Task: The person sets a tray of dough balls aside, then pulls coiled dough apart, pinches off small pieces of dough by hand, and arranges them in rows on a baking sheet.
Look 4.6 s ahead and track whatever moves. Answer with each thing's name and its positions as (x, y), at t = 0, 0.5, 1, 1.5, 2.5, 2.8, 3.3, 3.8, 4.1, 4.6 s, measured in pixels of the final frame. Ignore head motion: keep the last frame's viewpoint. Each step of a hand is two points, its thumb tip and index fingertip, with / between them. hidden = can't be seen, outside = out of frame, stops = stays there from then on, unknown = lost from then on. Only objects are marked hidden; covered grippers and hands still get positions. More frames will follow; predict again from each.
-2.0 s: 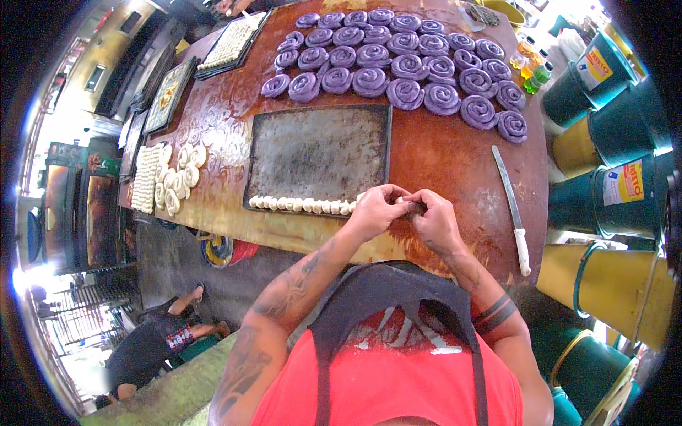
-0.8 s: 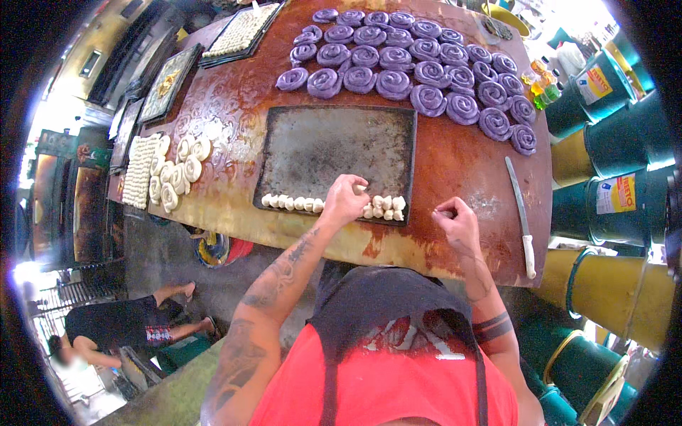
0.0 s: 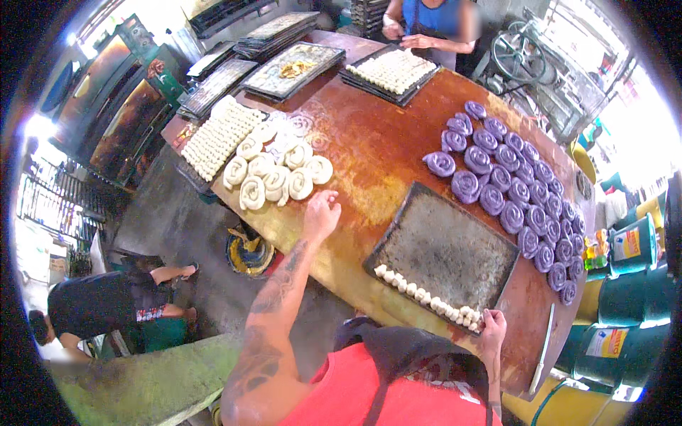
white dough coil / rope: (319, 169) (327, 170) (329, 178) (309, 137) (450, 268) (506, 281) (505, 328) (533, 317) (528, 326) (509, 331)
left hand: (337, 204)/(334, 194) (325, 169)/(321, 159) (328, 174)/(331, 172) (306, 142)/(308, 131) (419, 285)/(424, 274) (425, 262)/(423, 256) (521, 303)/(524, 289) (520, 351)/(522, 338) (502, 336)/(504, 334) (485, 338)/(488, 328)
right hand: (487, 311)/(485, 313) (479, 318)/(480, 322) (483, 319)/(484, 323) (483, 313)/(484, 317) (483, 280)/(494, 255) (568, 308)/(568, 284) (533, 337)/(532, 337) (530, 345)/(535, 333) (535, 348)/(538, 342) (513, 367)/(521, 359)

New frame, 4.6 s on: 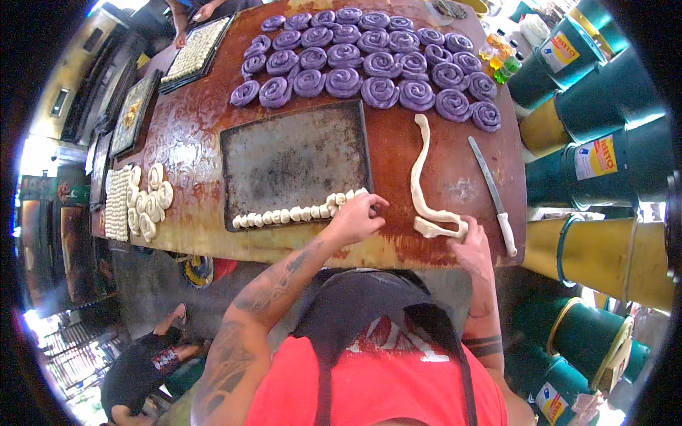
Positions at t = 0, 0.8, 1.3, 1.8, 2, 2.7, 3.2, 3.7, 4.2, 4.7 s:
white dough coil / rope: (418, 197) (417, 185) (419, 171) (418, 173) (419, 179) (414, 167) (415, 169) (418, 163) (417, 167) (419, 169)
left hand: (384, 220)/(385, 207) (334, 198)/(328, 193) (407, 196)/(408, 187) (392, 207)/(388, 204) (332, 198)/(331, 189) (395, 203)/(396, 191) (319, 189)/(319, 182) (348, 196)/(347, 183) (381, 206)/(379, 205) (306, 205)/(304, 194)
right hand: (457, 235)/(461, 221) (472, 192)/(463, 194) (410, 207)/(411, 206) (398, 211)/(398, 204) (391, 227)/(390, 211) (392, 203)/(388, 200) (387, 219)/(387, 206) (404, 207)/(405, 207) (385, 212)/(385, 203) (390, 228)/(386, 214)

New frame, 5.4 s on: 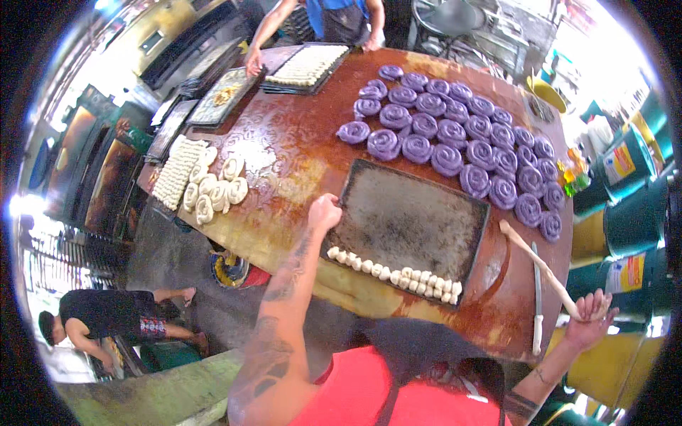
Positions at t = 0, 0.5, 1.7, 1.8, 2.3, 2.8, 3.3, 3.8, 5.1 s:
white dough coil / rope: (546, 271) (509, 279) (514, 282) (517, 285) (520, 290) (517, 295) (511, 287) (517, 290) (517, 293)
white dough coil: (204, 209) (204, 209) (208, 214) (212, 212) (279, 98) (350, 56) stops
white dough coil: (232, 166) (232, 166) (232, 166) (232, 166) (232, 166) (247, 169) (277, 178) (333, 159) (333, 159)
white dough coil: (237, 190) (237, 190) (237, 190) (237, 190) (237, 190) (237, 190) (238, 191) (240, 192) (311, 176)
white dough coil: (220, 195) (220, 195) (220, 195) (220, 195) (220, 195) (220, 195) (220, 195) (220, 195) (271, 167)
left hand: (335, 207)/(335, 199) (338, 229)/(332, 220) (209, 220)/(206, 224) (212, 217)/(211, 221) (222, 115)/(228, 122) (246, 170)/(243, 173) (284, 180)/(288, 172) (251, 194)/(248, 180) (253, 162)/(258, 158)
right hand: (614, 309)/(605, 303) (508, 289)/(509, 289) (484, 308)/(486, 312) (484, 313)/(486, 317) (484, 315)/(486, 317) (478, 318)/(479, 321) (477, 316)/(478, 320) (479, 317)/(482, 320) (480, 313)/(485, 318)

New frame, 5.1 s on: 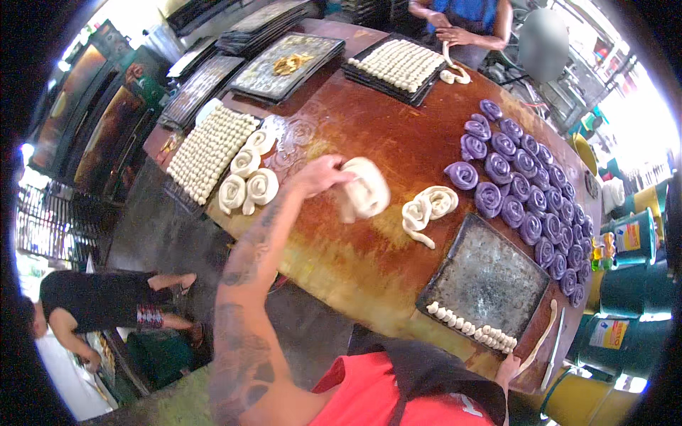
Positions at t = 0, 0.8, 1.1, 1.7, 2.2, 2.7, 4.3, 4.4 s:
white dough coil / rope: (540, 341) (540, 345) (541, 340) (542, 340) (540, 342) (540, 341) (557, 349) (557, 349)
white dough coil: (364, 189) (428, 161) stops
white dough coil: (262, 186) (266, 184) (317, 165) (405, 193) stops
white dough coil: (232, 193) (232, 193) (232, 193) (232, 194) (322, 201) (397, 237) (420, 255) (420, 255)
left hand: (349, 180)/(346, 170) (251, 177)/(250, 187) (312, 162)/(309, 153) (233, 189)/(219, 196) (307, 211)/(306, 191) (380, 251)/(372, 233) (489, 318)/(489, 314) (485, 315)/(485, 310)
right hand: (509, 353)/(510, 356) (510, 356)/(509, 360) (510, 356)/(510, 361) (511, 357)/(510, 361) (508, 357)/(509, 361) (496, 370)/(504, 363) (515, 353)/(521, 346) (513, 354)/(520, 346)

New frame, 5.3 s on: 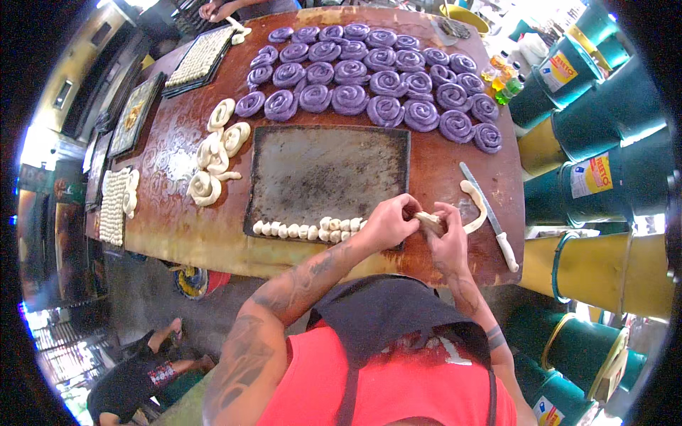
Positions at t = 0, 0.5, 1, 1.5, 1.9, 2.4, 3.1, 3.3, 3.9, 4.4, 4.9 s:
white dough coil / rope: (480, 216) (480, 219) (475, 215) (471, 214) (474, 202) (469, 211) (467, 207) (466, 202) (459, 210) (460, 206) (460, 204)
left hand: (424, 221)/(422, 212) (321, 212)/(321, 204) (428, 228)/(432, 217) (381, 222)/(380, 217) (308, 220)/(308, 212) (428, 226)/(428, 215) (299, 221)/(297, 211) (350, 203)/(348, 194) (408, 228)/(404, 223) (287, 220)/(287, 214) (421, 220)/(419, 210)
right hand: (428, 226)/(431, 217) (421, 244)/(422, 235) (427, 224)/(426, 226) (414, 246)/(418, 236) (457, 220)/(453, 222) (422, 225)/(426, 220) (446, 221)/(440, 223) (438, 216)/(439, 220) (417, 234)/(424, 230) (441, 224)/(438, 225) (415, 226)/(420, 215)

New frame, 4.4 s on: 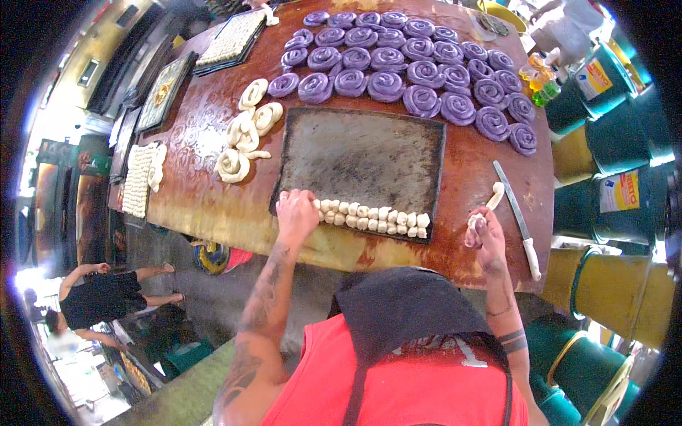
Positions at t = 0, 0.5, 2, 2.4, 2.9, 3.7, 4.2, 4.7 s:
white dough coil / rope: (490, 204) (491, 202) (483, 207) (486, 205) (482, 207) (480, 214) (469, 225) (477, 235)
left hand: (313, 203)/(314, 196) (450, 215)/(449, 204) (427, 222)/(424, 218) (296, 194)/(294, 184) (457, 224)/(460, 210) (287, 196)/(284, 187) (469, 229)/(471, 218) (423, 198)/(421, 192)
right hand: (469, 221)/(467, 222) (444, 221)/(450, 209) (437, 230)/(441, 225) (465, 228)/(465, 223) (449, 215)/(451, 217) (490, 221)/(487, 217) (457, 225)/(457, 221) (447, 241)/(451, 237)

